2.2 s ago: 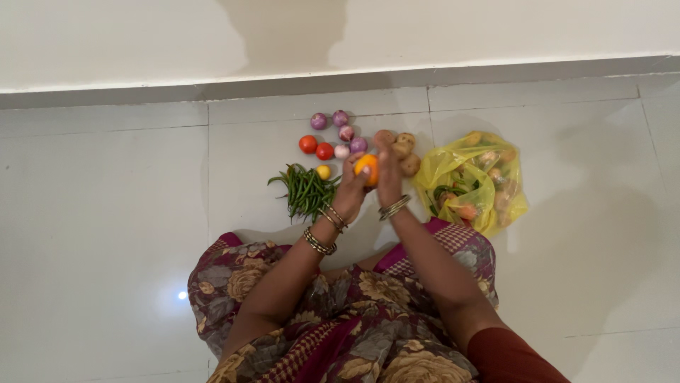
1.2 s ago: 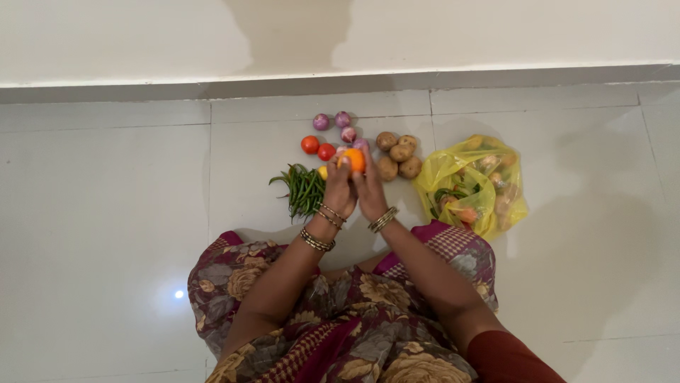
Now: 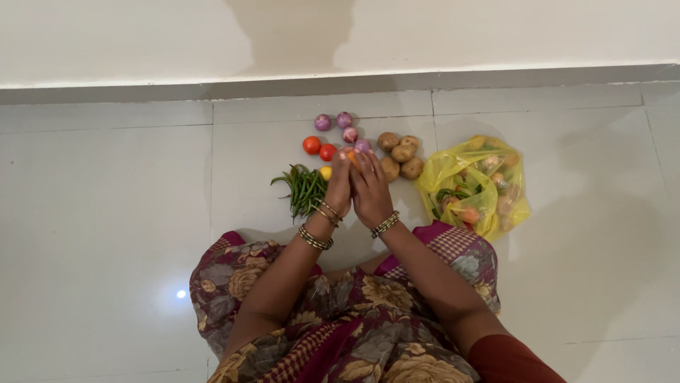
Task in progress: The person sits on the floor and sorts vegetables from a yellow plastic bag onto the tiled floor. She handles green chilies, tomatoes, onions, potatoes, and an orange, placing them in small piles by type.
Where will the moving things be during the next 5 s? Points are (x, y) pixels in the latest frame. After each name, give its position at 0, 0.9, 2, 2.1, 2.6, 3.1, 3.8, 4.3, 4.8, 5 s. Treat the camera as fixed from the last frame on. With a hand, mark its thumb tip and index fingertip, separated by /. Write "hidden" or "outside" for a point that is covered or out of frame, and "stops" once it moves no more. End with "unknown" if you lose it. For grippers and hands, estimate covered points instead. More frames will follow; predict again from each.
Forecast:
orange: (351, 160) (348, 159) (352, 159) (355, 162) (368, 171) (363, 169) (353, 162) (363, 181) (342, 159) (348, 163)
left hand: (342, 155)/(352, 149) (345, 157)/(342, 146) (336, 152)/(349, 146) (346, 154)/(360, 149) (370, 173)/(362, 159) (363, 166)/(362, 157) (350, 158)/(350, 151) (353, 163)/(366, 157) (338, 154)/(335, 146) (349, 158)/(345, 147)
right hand: (353, 182)/(350, 159) (354, 177)/(362, 149) (351, 186)/(346, 163) (354, 175)/(354, 151) (382, 152)/(367, 152) (373, 162)/(371, 144) (360, 172)/(360, 152) (365, 166)/(358, 156) (347, 183)/(354, 153) (354, 177)/(364, 146)

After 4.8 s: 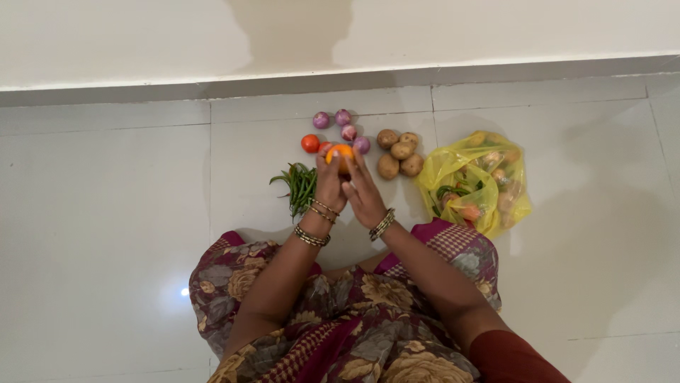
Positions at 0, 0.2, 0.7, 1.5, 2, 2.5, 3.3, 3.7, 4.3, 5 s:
orange: (340, 159) (347, 162) (368, 176) (370, 176) (345, 160) (379, 180) (365, 174) (357, 165) (362, 174) (350, 164)
left hand: (336, 154)/(334, 146) (347, 157)/(343, 147) (367, 172)/(361, 159) (372, 172)/(370, 162) (341, 154)/(340, 145) (376, 181)/(374, 161) (358, 161)/(362, 161) (353, 159)/(350, 156) (347, 156)/(359, 157) (348, 156)/(351, 150)
right hand: (345, 183)/(352, 152) (352, 177)/(362, 146) (381, 151)/(370, 140) (377, 151)/(361, 150) (348, 178)/(360, 149) (401, 141)/(392, 131) (373, 155)/(360, 157) (369, 163)/(367, 148) (373, 158)/(356, 157) (357, 172)/(361, 148)

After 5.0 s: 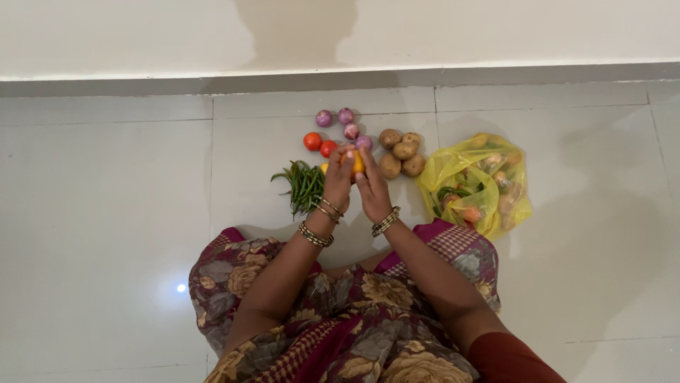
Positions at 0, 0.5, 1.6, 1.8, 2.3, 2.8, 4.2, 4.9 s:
orange: (353, 163) (372, 175) (367, 168) (348, 154) (374, 179) (349, 152) (381, 182) (379, 179)
left hand: (351, 155)/(354, 150) (373, 172)/(369, 159) (365, 166)/(361, 155) (340, 154)/(346, 146) (375, 174)/(377, 160) (336, 149)/(341, 142) (379, 177)/(380, 166) (354, 157)/(360, 153)
right hand: (359, 172)/(364, 147) (390, 151)/(385, 136) (377, 158)/(377, 142) (353, 180)/(351, 158) (377, 157)/(368, 147) (352, 179)/(347, 156) (397, 148)/(380, 139) (362, 169)/(359, 148)

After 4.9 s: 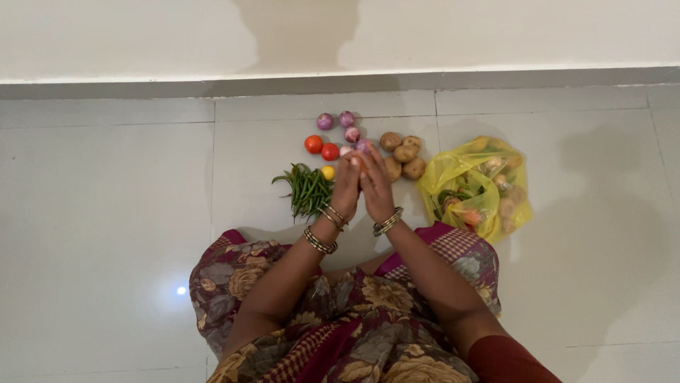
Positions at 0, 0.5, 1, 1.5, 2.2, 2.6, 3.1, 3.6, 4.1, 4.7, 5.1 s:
orange: (380, 179) (378, 178) (369, 173) (360, 169) (382, 186) (352, 158) (370, 180) (364, 171) (347, 162) (376, 180) (350, 161)
left hand: (354, 157)/(361, 154) (379, 180)/(374, 163) (350, 161)/(366, 157) (357, 166)/(352, 157) (386, 189)/(383, 171) (344, 158)/(352, 151) (365, 169)/(375, 169) (354, 160)/(362, 159) (343, 155)/(345, 149) (386, 186)/(376, 167) (347, 160)/(346, 150)
right hand: (363, 170)/(359, 148) (396, 151)/(381, 144) (357, 176)/(354, 155) (370, 164)/(364, 152) (386, 154)/(369, 153) (354, 184)/(354, 161) (376, 161)/(361, 162) (373, 171)/(365, 152) (358, 185)/(360, 156) (385, 155)/(364, 156) (356, 185)/(357, 158)

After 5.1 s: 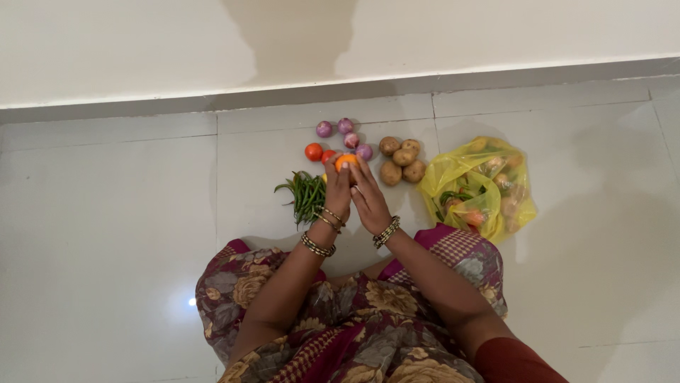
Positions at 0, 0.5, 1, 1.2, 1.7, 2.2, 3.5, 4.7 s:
orange: (346, 165) (380, 189) (355, 168) (359, 193) (367, 184) (355, 169) hidden (387, 204)
left hand: (344, 164)/(343, 154) (376, 191)/(378, 172) (333, 161)/(350, 157) (349, 168)/(368, 173) (372, 179)/(364, 169) (333, 161)/(352, 160) (347, 170)/(360, 165) (383, 200)/(386, 185)
right hand: (353, 189)/(353, 162) (388, 158)/(375, 151) (351, 195)/(343, 172) (361, 179)/(355, 166) (380, 165)/(362, 170) (351, 192)/(347, 167) (359, 178)/(352, 165) (393, 155)/(373, 154)

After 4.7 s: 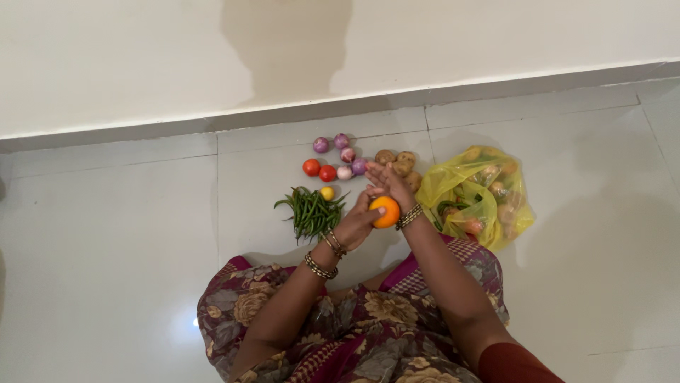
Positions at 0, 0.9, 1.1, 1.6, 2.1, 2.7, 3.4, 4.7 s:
orange: (385, 212) (368, 203) (378, 206) (350, 187) (362, 207) (353, 198) (367, 206) (360, 185)
left hand: (380, 207)/(383, 193) (370, 197)/(370, 186) (374, 205)/(371, 189) (334, 182)/(345, 174) (351, 189)/(362, 184) (345, 188)/(348, 189) (367, 203)/(361, 192) (309, 183)/(300, 172)
right hand: (389, 163)/(369, 162) (373, 178)/(362, 172) (377, 174)/(363, 181) (350, 205)/(347, 182) (361, 187)/(358, 184) (357, 191)/(352, 181) (371, 177)/(355, 183) (358, 198)/(358, 175)

